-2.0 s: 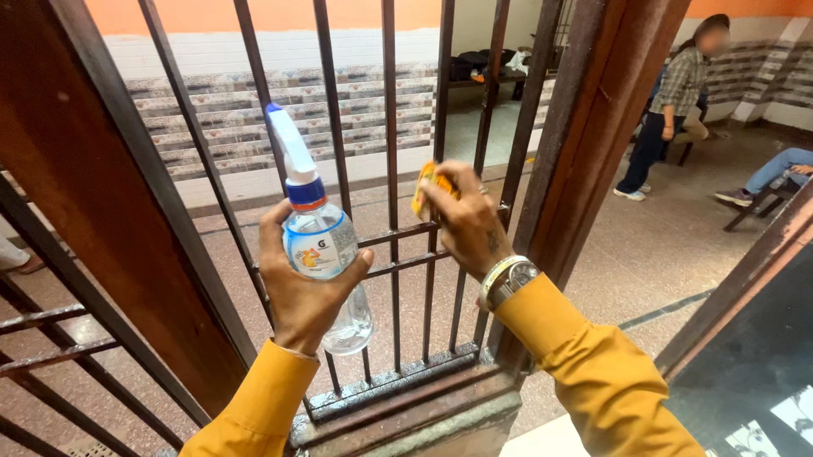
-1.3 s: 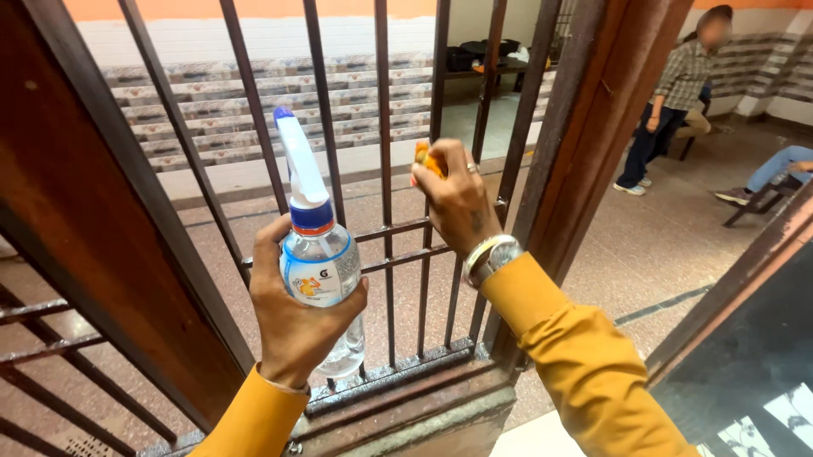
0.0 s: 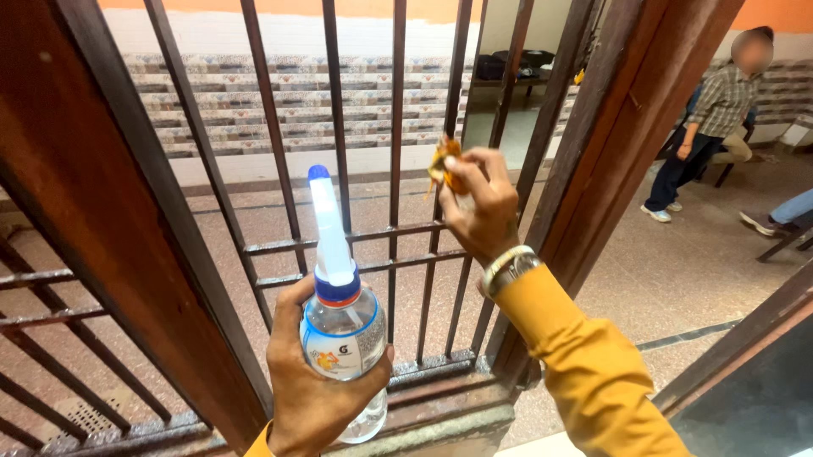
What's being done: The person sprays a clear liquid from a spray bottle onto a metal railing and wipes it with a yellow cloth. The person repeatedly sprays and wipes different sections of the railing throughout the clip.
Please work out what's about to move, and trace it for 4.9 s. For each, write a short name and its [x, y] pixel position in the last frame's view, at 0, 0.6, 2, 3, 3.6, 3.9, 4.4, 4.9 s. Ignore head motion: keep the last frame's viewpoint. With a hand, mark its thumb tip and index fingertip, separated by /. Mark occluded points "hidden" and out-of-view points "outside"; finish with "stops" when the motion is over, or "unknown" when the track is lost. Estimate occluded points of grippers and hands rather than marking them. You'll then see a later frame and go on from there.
clear spray bottle with white and blue nozzle: [340, 315] [334, 320] [349, 329] [336, 350] [404, 270] [394, 278] [405, 317] [416, 320]
yellow cloth: [447, 165] [447, 130] [423, 222] [468, 152] [488, 131] [474, 200] [483, 182] [477, 191]
left hand: [392, 353]/[331, 278] [383, 355]/[322, 285] [401, 361]/[341, 291] [387, 382]/[326, 314] [449, 312]/[392, 232] [445, 315]/[385, 241] [438, 314]/[412, 275] [444, 314]/[410, 246]
right hand: [441, 180]/[446, 163] [443, 148]/[446, 122] [437, 225]/[441, 225] [486, 166]/[478, 154] [492, 155]/[482, 144] [472, 218]/[465, 213] [486, 185]/[486, 163] [486, 198]/[477, 180]

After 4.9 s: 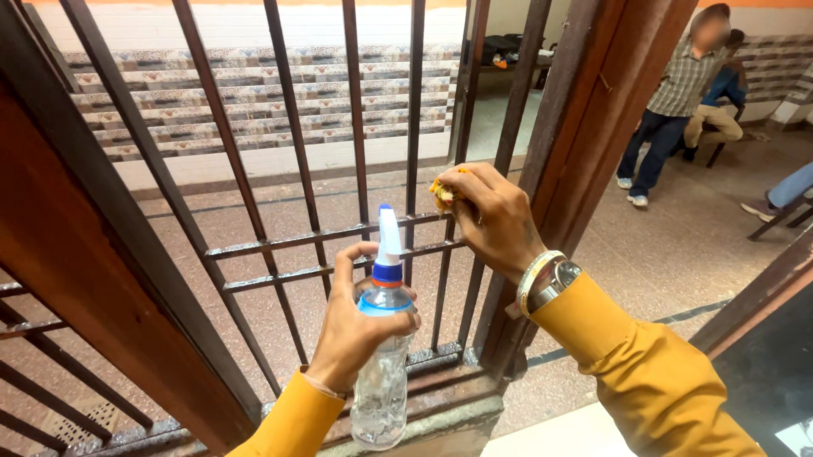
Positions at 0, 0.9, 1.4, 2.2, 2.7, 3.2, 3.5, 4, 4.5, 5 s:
clear spray bottle with white and blue nozzle: [384, 328] [399, 333] [399, 329] [387, 332] [372, 340] [375, 348] [377, 353] stops
yellow cloth: [445, 190] [446, 195] [447, 193] [420, 207] [441, 196] [434, 201] [446, 153] [462, 92] [445, 191] [444, 161]
left hand: [412, 321]/[378, 250] [421, 306]/[412, 257] [416, 304]/[417, 271] [407, 320]/[402, 257] [393, 328]/[382, 267] [401, 342]/[386, 268] [399, 351]/[389, 277] [398, 358]/[386, 277] [409, 360]/[392, 281] [406, 363]/[389, 283]
right hand: [454, 197]/[443, 179] [453, 199]/[441, 181] [455, 199]/[442, 183] [418, 216]/[416, 204] [427, 207]/[435, 204] [436, 209]/[440, 206] [453, 169]/[450, 163] [456, 116]/[449, 108] [439, 206]/[443, 203] [435, 182]/[434, 181]

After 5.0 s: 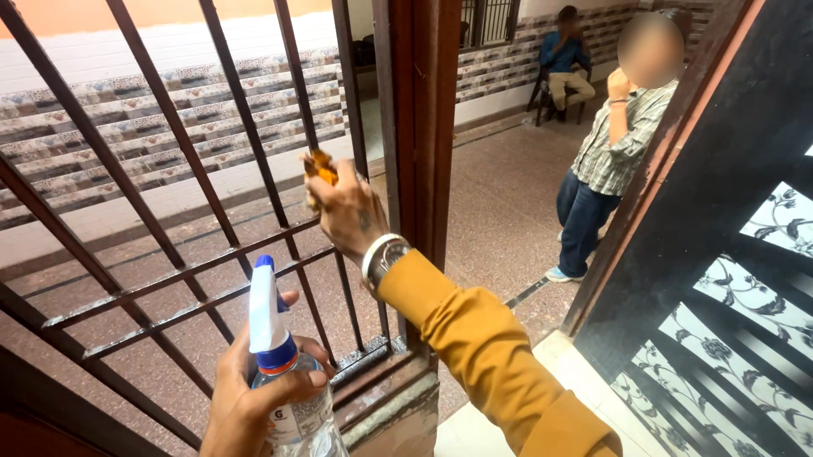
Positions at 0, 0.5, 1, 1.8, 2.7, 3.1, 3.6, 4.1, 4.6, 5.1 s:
clear spray bottle with white and blue nozzle: [285, 383] [291, 374] [247, 260] [227, 333] [235, 364] [241, 365] [239, 389] [218, 411] [244, 413] [258, 409]
yellow cloth: [320, 169] [306, 60] [340, 183] [330, 168] [312, 96] [319, 166] [317, 68] [287, 23] [326, 164] [319, 152]
left hand: [311, 378]/[286, 303] [322, 369]/[295, 286] [279, 242]/[241, 157] [256, 310]/[214, 235] [266, 342]/[221, 257] [267, 348]/[228, 263] [269, 371]/[229, 285] [242, 394]/[207, 298] [271, 397]/[237, 303] [289, 393]/[251, 304]
right hand: [316, 190]/[315, 190] [300, 100]/[293, 76] [335, 211]/[336, 212] [327, 164]/[331, 136] [311, 79]/[315, 48] [316, 161]/[323, 156] [315, 36]/[323, 31] outside [321, 155]/[331, 153] [318, 130]/[324, 133]

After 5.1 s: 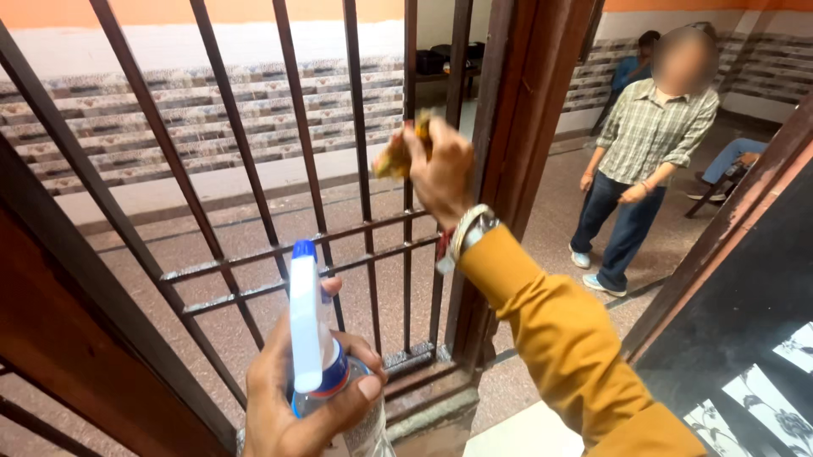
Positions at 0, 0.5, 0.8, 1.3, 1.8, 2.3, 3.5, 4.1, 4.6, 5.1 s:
clear spray bottle with white and blue nozzle: [329, 387] [311, 393] [317, 401] [318, 405] [296, 408] [314, 407] [290, 415] [296, 415] [304, 411] [309, 414]
yellow cloth: [401, 149] [409, 112] [413, 91] [402, 187] [396, 29] [406, 160] [335, 47] [329, 53] [348, 71] [362, 83]
left hand: [364, 377]/[329, 285] [346, 383]/[309, 293] [353, 388]/[317, 297] [353, 396]/[318, 305] [337, 397]/[297, 309] [346, 397]/[311, 306] [328, 403]/[289, 319] [340, 400]/[298, 322] [339, 402]/[307, 319] [344, 401]/[312, 320]

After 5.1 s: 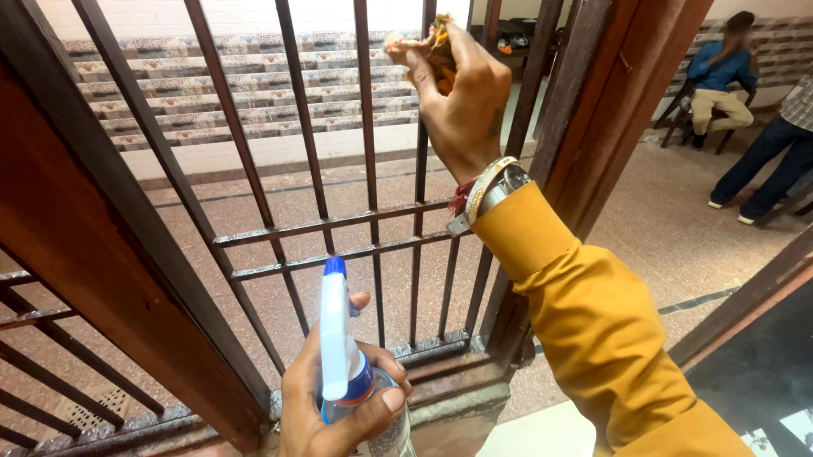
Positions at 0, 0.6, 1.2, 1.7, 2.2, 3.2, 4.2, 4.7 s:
clear spray bottle with white and blue nozzle: [352, 396] [354, 303] [342, 241] [350, 251] [345, 248] [343, 281] [328, 292] [334, 295]
yellow cloth: [427, 55] [424, 85] [419, 82] [413, 122] [413, 108] [404, 73] [418, 95] [415, 172]
left hand: [389, 389]/[358, 301] [400, 294]/[353, 198] [382, 227]/[333, 136] [388, 233]/[339, 153] [382, 237]/[336, 153] [378, 269]/[336, 180] [360, 276]/[316, 182] [366, 281]/[327, 186]
right hand: [412, 51]/[430, 29] [416, 85]/[430, 65] [408, 84]/[422, 75] [408, 127]/[418, 114] [409, 112]/[422, 97] [400, 77]/[412, 73] [417, 100]/[424, 93] [416, 172]/[425, 171]

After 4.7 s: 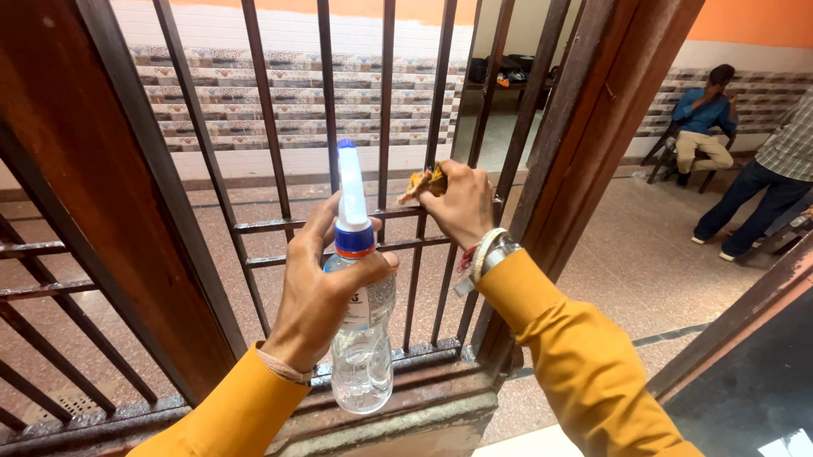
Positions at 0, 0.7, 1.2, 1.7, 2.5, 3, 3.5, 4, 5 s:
clear spray bottle with white and blue nozzle: [358, 278] [370, 249] [387, 243] [418, 244] [406, 272] [401, 283] [371, 282] [359, 269] [323, 125]
yellow cloth: [427, 184] [434, 147] [435, 138] [444, 179] [434, 188] [432, 177] [428, 97] [385, 90] [393, 152]
left hand: [389, 265]/[356, 186] [400, 230]/[377, 164] [415, 222]/[402, 173] [447, 225]/[444, 177] [438, 260]/[432, 205] [431, 269]/[427, 213] [396, 264]/[391, 210] [387, 250]/[379, 194] [350, 80]/[330, 51]
right hand: [428, 184]/[436, 184] [430, 151]/[440, 145] [435, 141]/[447, 143] [428, 183]/[440, 178] [427, 190]/[437, 192] [425, 184]/[430, 176] [418, 90]/[463, 68] [381, 90]/[400, 64] [389, 154]/[405, 134]

